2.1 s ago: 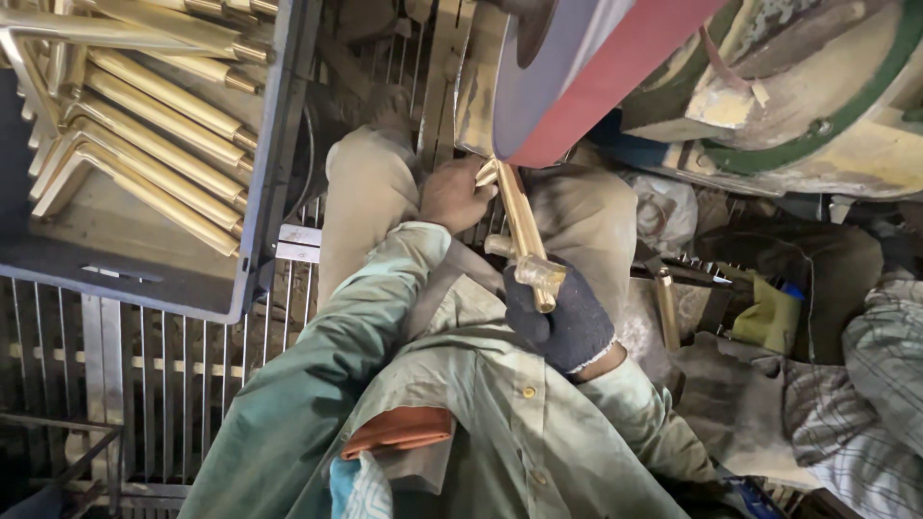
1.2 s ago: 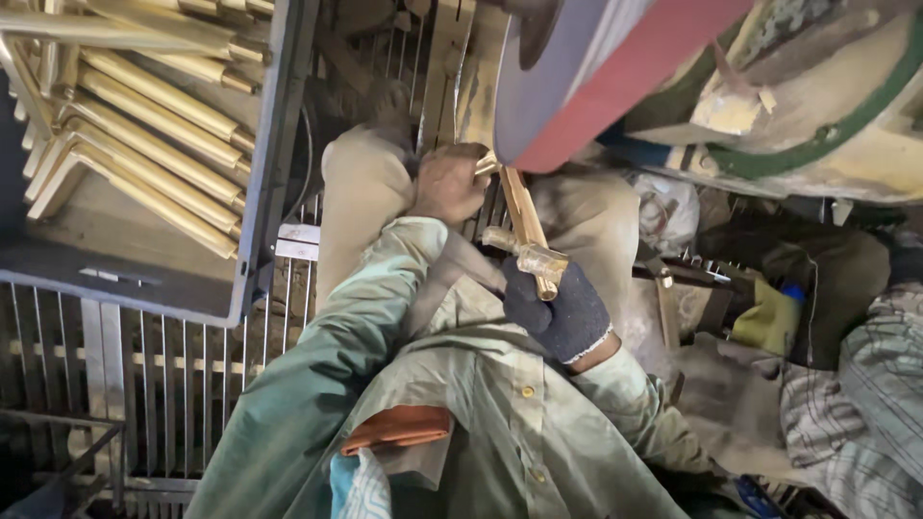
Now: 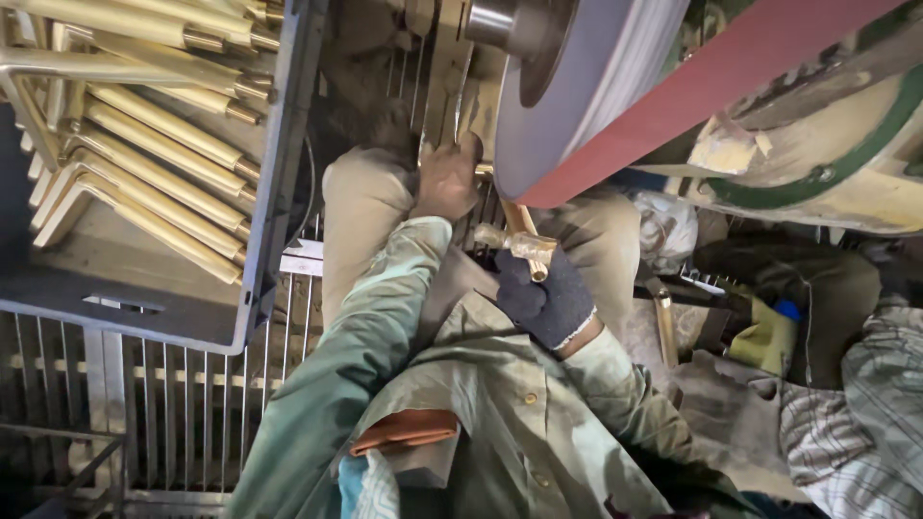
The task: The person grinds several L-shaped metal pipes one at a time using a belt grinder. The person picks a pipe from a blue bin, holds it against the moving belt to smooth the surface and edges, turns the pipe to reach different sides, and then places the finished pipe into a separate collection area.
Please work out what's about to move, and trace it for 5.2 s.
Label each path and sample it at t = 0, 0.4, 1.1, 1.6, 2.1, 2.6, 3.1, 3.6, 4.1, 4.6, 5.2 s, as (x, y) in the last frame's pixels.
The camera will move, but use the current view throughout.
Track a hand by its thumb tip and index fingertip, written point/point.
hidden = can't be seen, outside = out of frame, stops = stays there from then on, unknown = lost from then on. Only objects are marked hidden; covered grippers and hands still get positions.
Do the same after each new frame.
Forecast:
L-shaped brass pipe: (519, 219) (519, 242) (518, 256) (521, 255) (523, 237) (514, 224) (516, 235) (512, 220) (521, 239) (514, 224) (521, 229)
small dark cloth pad: hidden hidden (470, 197) (480, 198) (490, 198) (486, 197) (487, 198) (488, 199) (489, 200) hidden hidden
left hand: (467, 181)/(468, 140) (481, 200)/(467, 167) (473, 174)/(474, 173) (485, 176)/(496, 182) (485, 169)/(504, 179) (484, 166)/(502, 166) (478, 176)/(488, 174) (478, 161)/(495, 166) (485, 171)/(494, 165) (480, 160)/(495, 169) (478, 161)/(497, 174)
right hand: (535, 247)/(530, 273) (522, 311)/(497, 313) (541, 361)/(548, 360) (543, 340)/(525, 315) (535, 305)/(533, 315) (510, 288)/(510, 288) (522, 305)/(531, 324) (509, 275)/(509, 280) (531, 292)/(533, 316) (526, 264)/(529, 286) (546, 261)/(539, 291)

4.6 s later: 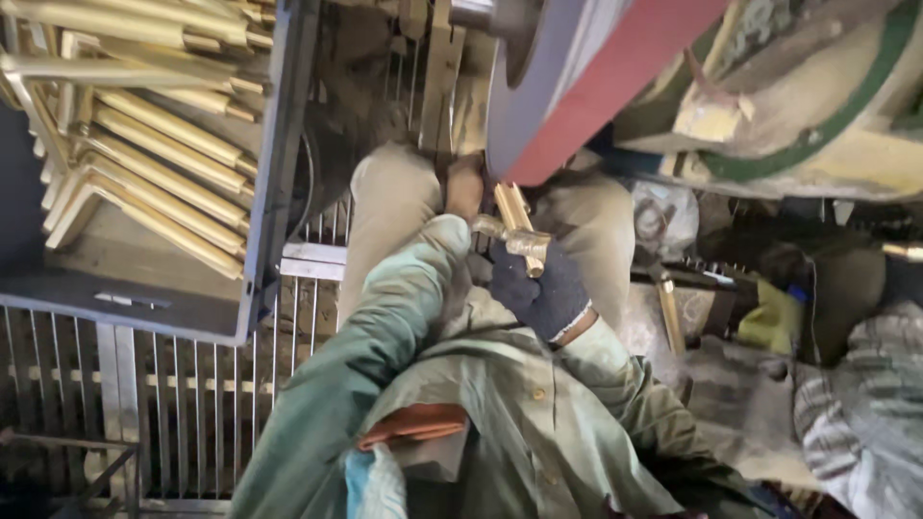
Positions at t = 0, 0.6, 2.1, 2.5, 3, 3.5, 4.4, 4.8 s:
L-shaped brass pipe: (512, 209) (519, 213) (563, 259) (576, 265) (599, 269) (589, 258) (540, 236) (533, 208)
small dark cloth pad: hidden hidden (490, 238) (457, 235) (484, 286) (548, 290) (478, 192) (488, 182)
left hand: (479, 152)/(495, 161) (476, 153)/(496, 165) (478, 208)/(497, 195) (490, 261)/(480, 206) (519, 316)/(508, 282) (579, 306)/(575, 272) (481, 156)/(492, 170) (485, 148)/(501, 160)
right hand: (521, 239)/(524, 261) (541, 234)/(535, 265) (595, 315)/(608, 279) (625, 319)/(633, 285) (659, 266)/(677, 233) (550, 302)/(561, 281) (537, 312)/(525, 318) (523, 264)/(512, 276)

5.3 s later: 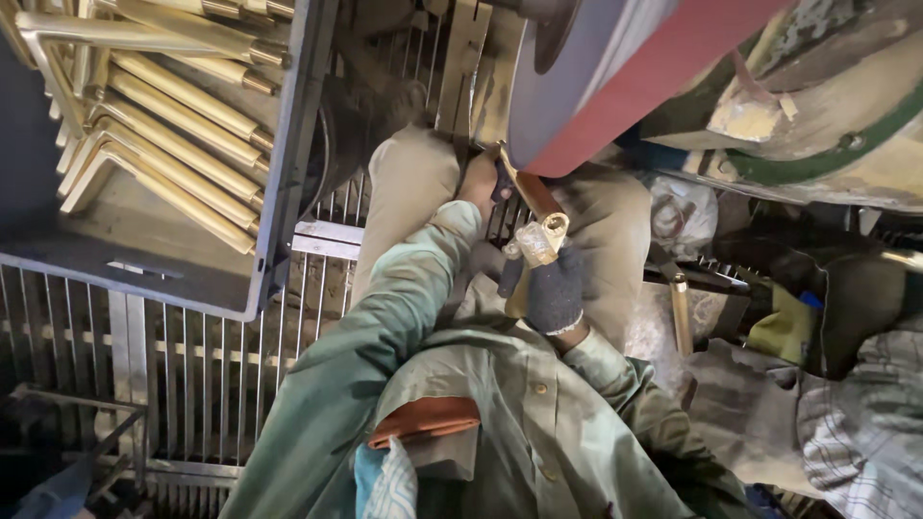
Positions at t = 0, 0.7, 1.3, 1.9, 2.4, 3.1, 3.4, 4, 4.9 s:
L-shaped brass pipe: (541, 200) (546, 218) (539, 216) (530, 205) (538, 221) (550, 225) (543, 214) (552, 229) (551, 222)
right hand: (526, 238)/(517, 250) (520, 285)/(519, 295) (561, 259)/(584, 244) (552, 233)/(574, 212) (547, 260)/(579, 239) (544, 272)/(573, 261) (534, 254)/(565, 248) (537, 279)/(564, 276) (532, 273)/(550, 274)

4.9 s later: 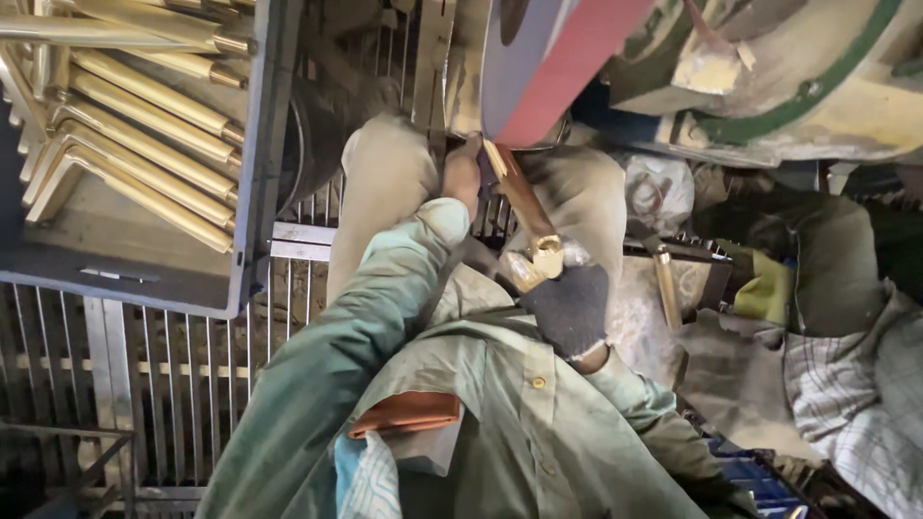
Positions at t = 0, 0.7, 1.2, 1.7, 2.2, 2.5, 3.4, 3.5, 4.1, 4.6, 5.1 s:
L-shaped brass pipe: (529, 209) (517, 200) (561, 216) (527, 215) (519, 200) (514, 198) (518, 205) (513, 200) (517, 211) (512, 200) (516, 200)
left hand: (474, 135)/(492, 144) (473, 139)/(493, 147) (482, 137)/(508, 152) (489, 141)/(504, 152) (486, 146)/(502, 152) (492, 154)/(506, 158) (496, 149)/(503, 151) (496, 151)/(502, 153) (481, 137)/(497, 143) (478, 138)/(493, 152) (486, 144)/(499, 146)
right hand: (508, 260)/(527, 260) (494, 233)/(505, 257) (553, 272)/(537, 287) (523, 271)/(470, 251) (494, 226)/(448, 205) (490, 207)/(453, 191) (488, 238)/(457, 229) (485, 227)/(455, 218) (492, 267)/(469, 259) (477, 248)/(455, 245) (491, 271)/(472, 263)

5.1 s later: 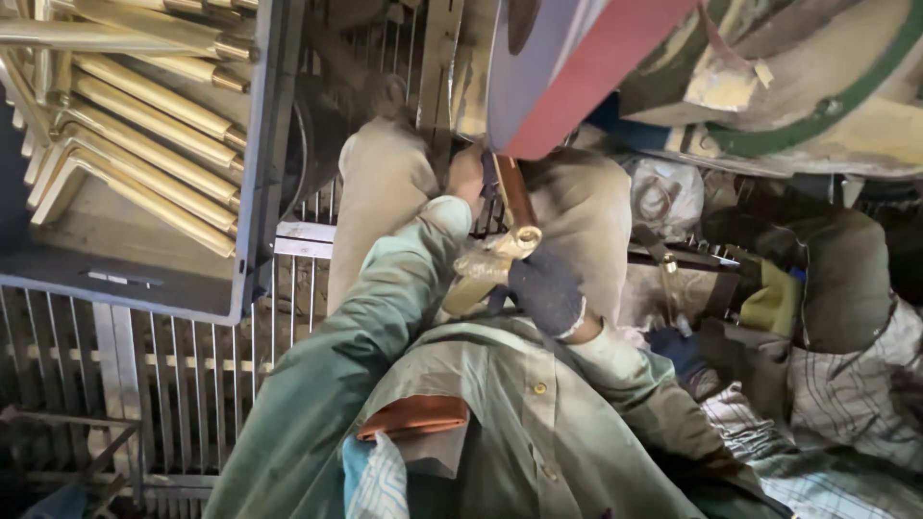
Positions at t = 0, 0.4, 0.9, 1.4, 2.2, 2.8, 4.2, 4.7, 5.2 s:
L-shaped brass pipe: (518, 202) (509, 200) (537, 204) (587, 207) (588, 175) (591, 192) (689, 269) (684, 298) (684, 298)
small dark cloth pad: (489, 172) (484, 173) (477, 175) (458, 188) (472, 170) (480, 184) (462, 181) (446, 193) (210, 201)
left hand: (488, 145)/(500, 147) (481, 142)/(496, 151) (462, 132)/(484, 142) (444, 131)/(479, 151) (468, 124)/(474, 138) (478, 139)/(482, 150) (478, 191)/(483, 147) (465, 175)/(458, 167) (222, 177)/(217, 174)
right hand: (493, 274)/(473, 265) (488, 250)/(466, 252) (528, 295)/(528, 283) (643, 263)/(649, 231) (653, 206)/(648, 187) (688, 228)/(671, 202) (703, 326)/(703, 321) (684, 309)/(680, 304) (569, 252)/(568, 231)

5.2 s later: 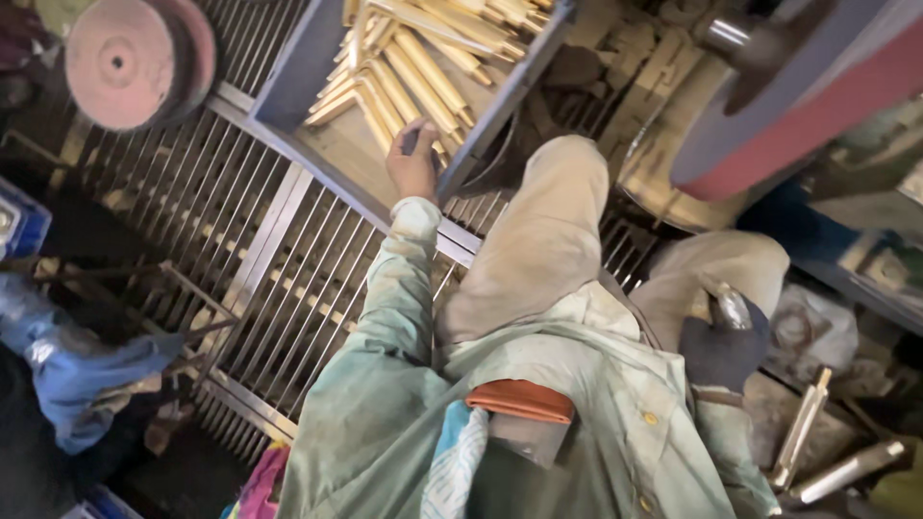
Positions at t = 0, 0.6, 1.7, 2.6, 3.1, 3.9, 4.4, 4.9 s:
L-shaped brass pipe: (376, 127) (364, 103) (461, 83) (574, 245) (608, 265) (658, 254) (680, 264) (706, 271)
small dark cloth pad: (411, 141) hidden hidden (539, 225) (566, 234) (550, 144) (564, 189) (563, 180)
left hand: (431, 127)/(427, 125) (386, 121)/(368, 131) (433, 178)/(436, 160) (535, 254)/(559, 240) (560, 232)/(569, 254) (544, 162)/(551, 154) (572, 207)/(584, 174) (580, 199)/(583, 173)
right hand: (704, 305)/(712, 284) (670, 257)/(672, 246) (848, 379)/(909, 385) outside (696, 318)/(728, 275) (713, 323)/(724, 310) (719, 330)/(734, 322) (751, 342)/(759, 336)

